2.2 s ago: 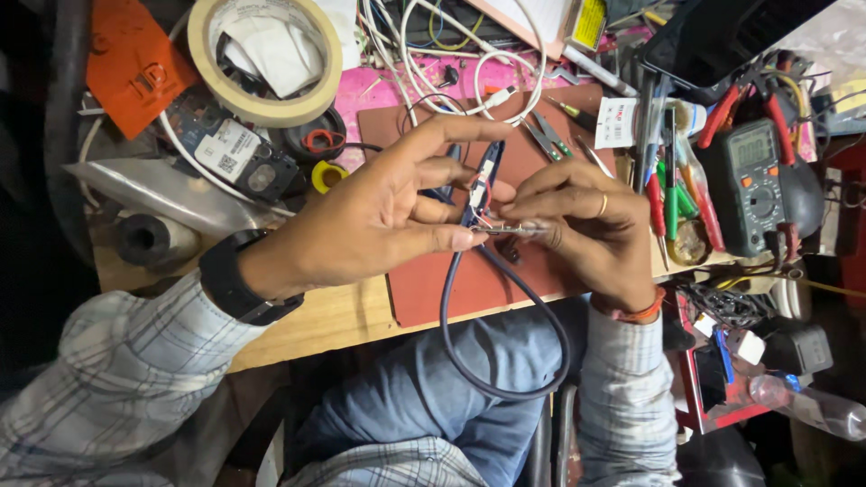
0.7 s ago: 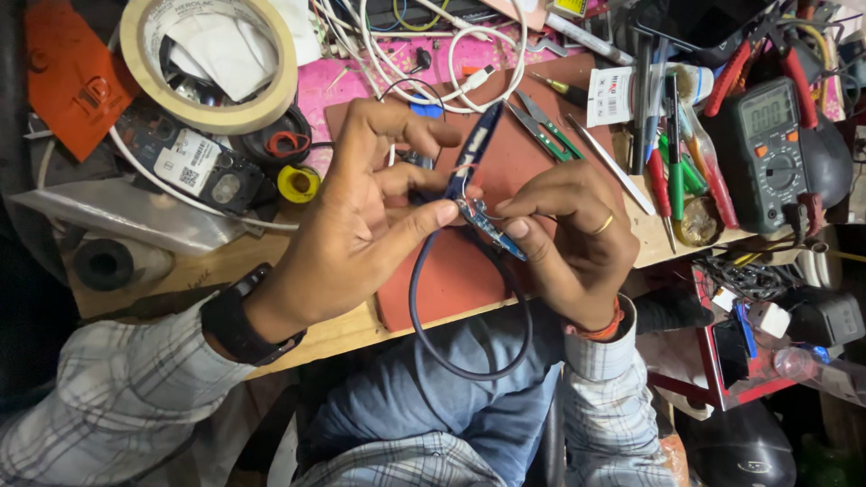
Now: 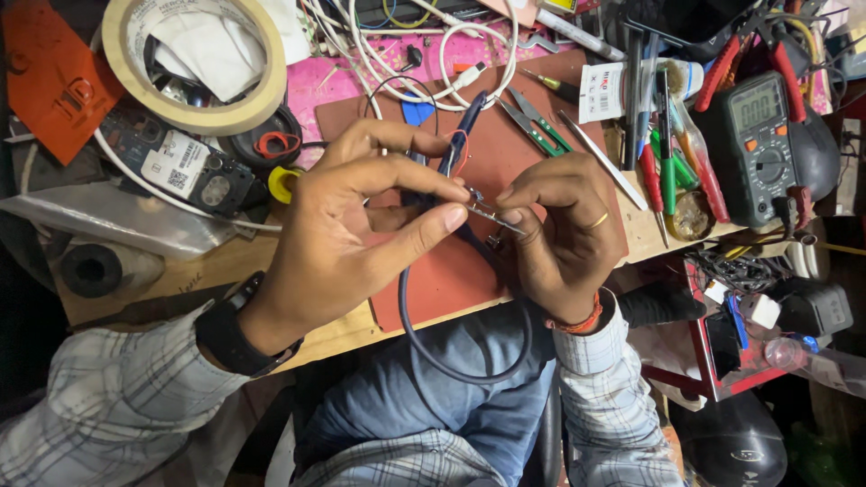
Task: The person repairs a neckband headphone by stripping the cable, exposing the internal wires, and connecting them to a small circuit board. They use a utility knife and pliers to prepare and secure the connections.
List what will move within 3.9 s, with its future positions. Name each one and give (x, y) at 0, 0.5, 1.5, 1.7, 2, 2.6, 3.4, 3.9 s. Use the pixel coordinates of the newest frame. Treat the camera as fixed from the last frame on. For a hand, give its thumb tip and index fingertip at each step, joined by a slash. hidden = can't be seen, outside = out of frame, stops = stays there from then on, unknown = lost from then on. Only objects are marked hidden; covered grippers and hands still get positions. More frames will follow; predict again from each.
dark blue neckband headphone with exposed circuit board: (457, 210) (457, 206) (440, 215) (444, 226) (433, 234) (445, 262) (438, 268) (444, 272)
green-handled thread snips: (536, 126) (536, 126) (536, 126) (536, 126) (525, 166) (667, 187) (528, 277) (518, 258)
left hand: (448, 221)/(456, 194) (449, 228)/(461, 190) (432, 239)/(443, 217) (434, 247)/(445, 223) (406, 250)/(416, 223) (430, 254)/(442, 238) (432, 255)/(441, 238) (440, 265)/(444, 247)
right hand: (505, 202)/(515, 197) (499, 207)/(512, 201) (608, 164)/(610, 144) (542, 183)/(566, 143) (543, 203)/(568, 173) (670, 235)/(722, 174) (510, 287)/(534, 246) (519, 278)/(526, 230)

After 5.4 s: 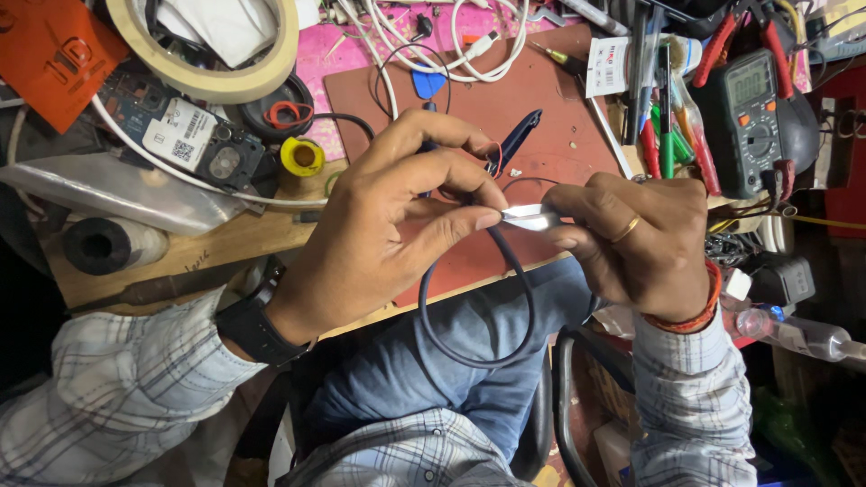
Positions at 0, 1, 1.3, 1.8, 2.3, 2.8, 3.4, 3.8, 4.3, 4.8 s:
dark blue neckband headphone with exposed circuit board: (494, 227) (491, 230) (493, 225) (488, 200) (489, 197) (490, 193) (491, 193) (495, 196) stops
green-handled thread snips: (549, 218) (620, 135) (585, 138) (599, 139) stops
left hand: (489, 215)/(496, 197) (490, 214)/(496, 197) (489, 210)/(499, 188) (471, 183)/(509, 160) (465, 191)/(469, 172) (467, 187)/(456, 155) (468, 195)/(463, 212) (474, 192)/(492, 191) (476, 192)/(499, 191) (486, 185)/(515, 184)
right hand: (539, 233)/(554, 199) (614, 147)/(618, 131) (580, 146)/(587, 110) (520, 255)/(578, 165) (572, 166)/(598, 159) (512, 204)/(516, 180) (503, 225)/(509, 207) (513, 195)/(526, 183) (517, 194)/(527, 193) (504, 196)/(523, 189)

